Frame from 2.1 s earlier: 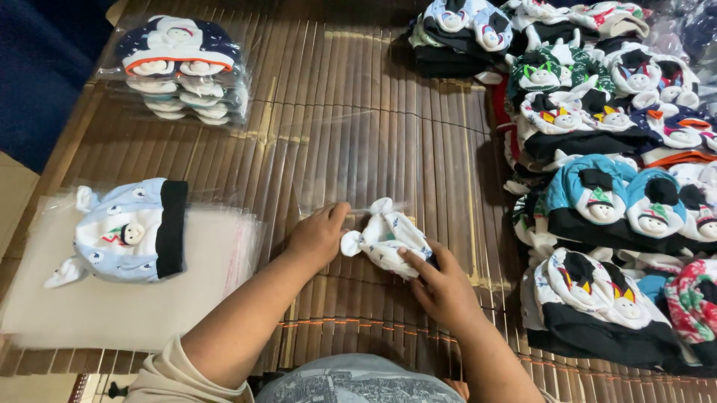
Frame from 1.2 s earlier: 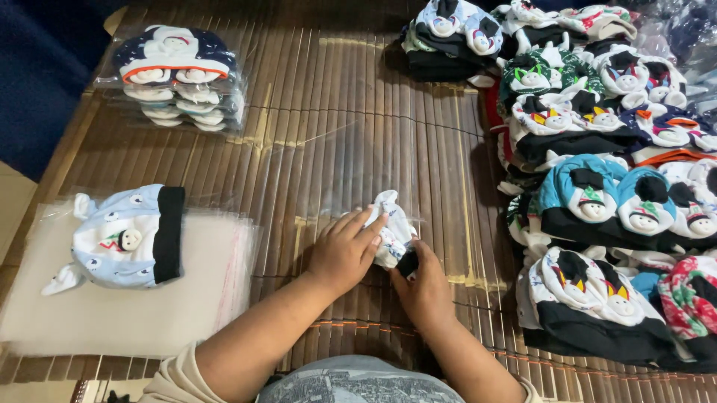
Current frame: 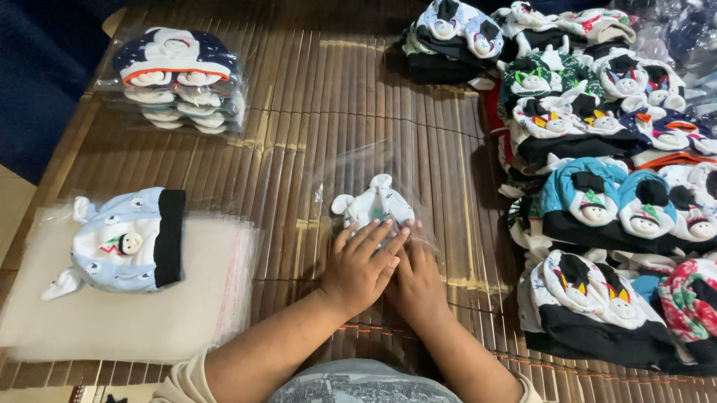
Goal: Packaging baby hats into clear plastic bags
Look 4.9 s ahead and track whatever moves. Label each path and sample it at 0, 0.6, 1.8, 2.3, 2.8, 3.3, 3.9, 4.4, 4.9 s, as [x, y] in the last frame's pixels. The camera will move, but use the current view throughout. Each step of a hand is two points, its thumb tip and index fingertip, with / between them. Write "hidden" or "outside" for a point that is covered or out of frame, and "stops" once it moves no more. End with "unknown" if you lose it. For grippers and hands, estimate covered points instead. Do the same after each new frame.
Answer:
white patterned baby hat with booties: [379, 213] [383, 219] [364, 182] [364, 190] [367, 187] [373, 200] stops
clear plastic bag: [367, 195] [372, 202] [369, 197] [367, 209] [369, 207] [373, 220] [371, 230] stops
left hand: [398, 259]/[410, 231] [403, 270]/[417, 245] [403, 266]/[416, 242] [362, 274]/[374, 238] [328, 222]/[312, 197] [319, 225]/[314, 199] [369, 214]/[371, 175] stops
right hand: [382, 266]/[393, 235] [377, 282]/[391, 272] [351, 235]/[350, 201] [419, 306]/[401, 290] [415, 214]/[418, 216] [426, 239]/[427, 241] [377, 208]/[383, 174] [372, 214]/[381, 181] [372, 213]/[379, 181]

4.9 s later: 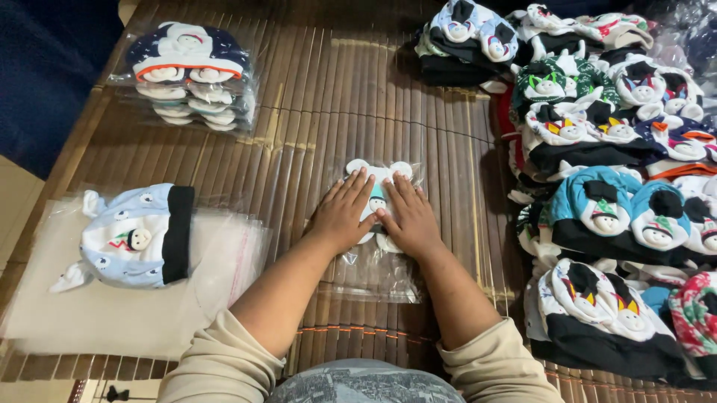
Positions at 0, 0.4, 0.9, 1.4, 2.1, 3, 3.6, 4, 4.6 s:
clear plastic bag: [375, 232] [375, 232] [376, 227] [376, 227] [378, 229] [377, 229] [376, 227] [379, 223] [386, 207]
left hand: [375, 217]/[373, 176] [362, 206]/[363, 175] [321, 235]/[314, 226] [326, 234]/[318, 231] [324, 230]/[319, 229] [323, 250]/[324, 248] [320, 241]/[323, 239] [320, 238]/[324, 237] [330, 225]/[327, 227]
right hand: [378, 213]/[386, 181] [396, 212]/[410, 182] [427, 249]/[428, 244] [427, 251]/[427, 251] [427, 253]/[428, 252] [427, 259]/[427, 256] [433, 253]/[434, 250] [436, 250]/[436, 247] [448, 241]/[450, 238]

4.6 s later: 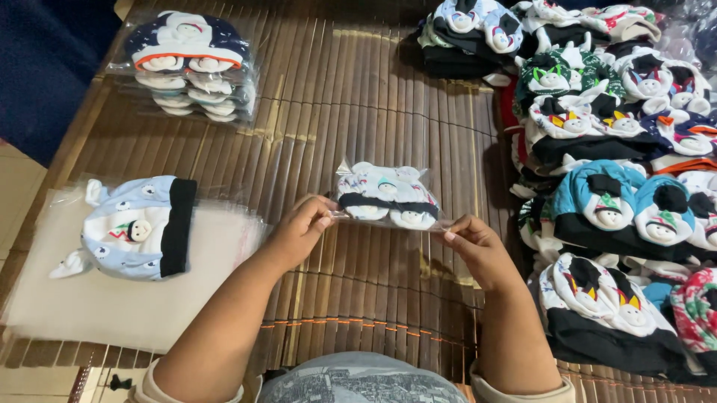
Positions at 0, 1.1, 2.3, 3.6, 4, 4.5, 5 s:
left hand: [329, 219]/[327, 221] [329, 235]/[326, 231] [330, 212]/[321, 217] [348, 177]/[339, 163] [385, 193]/[388, 163] stops
right hand: [447, 235]/[450, 233] [428, 240]/[433, 242] [435, 222]/[441, 229] [421, 190]/[437, 177] [393, 198]/[403, 172] stops

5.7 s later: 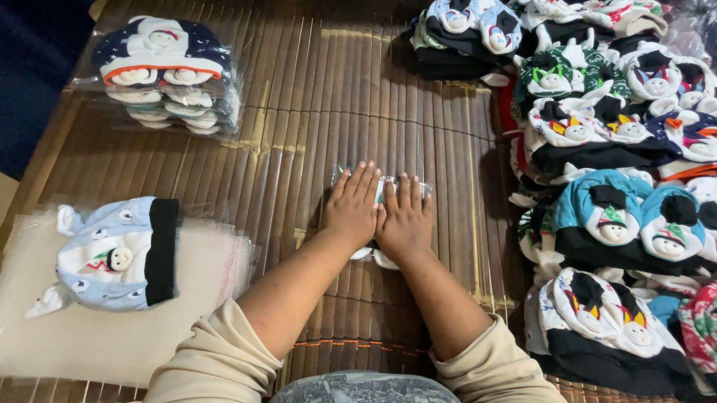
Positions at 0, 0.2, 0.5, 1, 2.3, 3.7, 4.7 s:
white patterned baby hat with booties: [378, 219] [378, 219] [378, 219] [378, 219] [371, 223] [242, 59] [171, 197]
clear plastic bag: [378, 219] [378, 219] [378, 219] [378, 219] [374, 222] [243, 58] [171, 197]
left hand: [376, 206]/[378, 172] [375, 207]/[381, 173] [374, 207]/[379, 175] [372, 204]/[366, 167] [328, 231]/[319, 250] [186, 56]/[174, 30] [118, 177]/[132, 165]
right hand: [381, 207]/[389, 183] [381, 208]/[389, 180] [381, 208]/[387, 181] [380, 205]/[396, 178] [364, 273]/[365, 222] [356, 285]/[370, 238] [351, 289]/[367, 240]

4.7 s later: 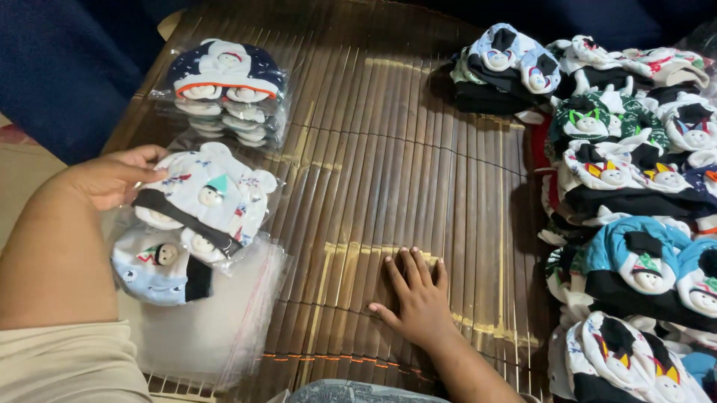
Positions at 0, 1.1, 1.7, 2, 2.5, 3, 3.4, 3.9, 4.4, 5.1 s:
white patterned baby hat with booties: [207, 199] [242, 179] [242, 179] [242, 179] [242, 179] [242, 179] [242, 179] [262, 115] [256, 127] [239, 126]
clear plastic bag: [207, 199] [242, 179] [242, 179] [242, 179] [242, 179] [242, 179] [242, 179] [262, 115] [256, 127] [239, 126]
stack of bagged hats with navy hat on top: [226, 91] [226, 91] [228, 86] [231, 82] [238, 57] [243, 42] [246, 35] [256, 43] stops
left hand: [160, 176]/[173, 165] [181, 135]/[142, 95] [249, 150]/[165, 103] [252, 147]/[168, 101] [257, 121]/[174, 76] [263, 102]/[186, 60] [262, 95]/[192, 52] [231, 104]/[183, 89] [226, 137]/[212, 150] [217, 143]/[196, 144]

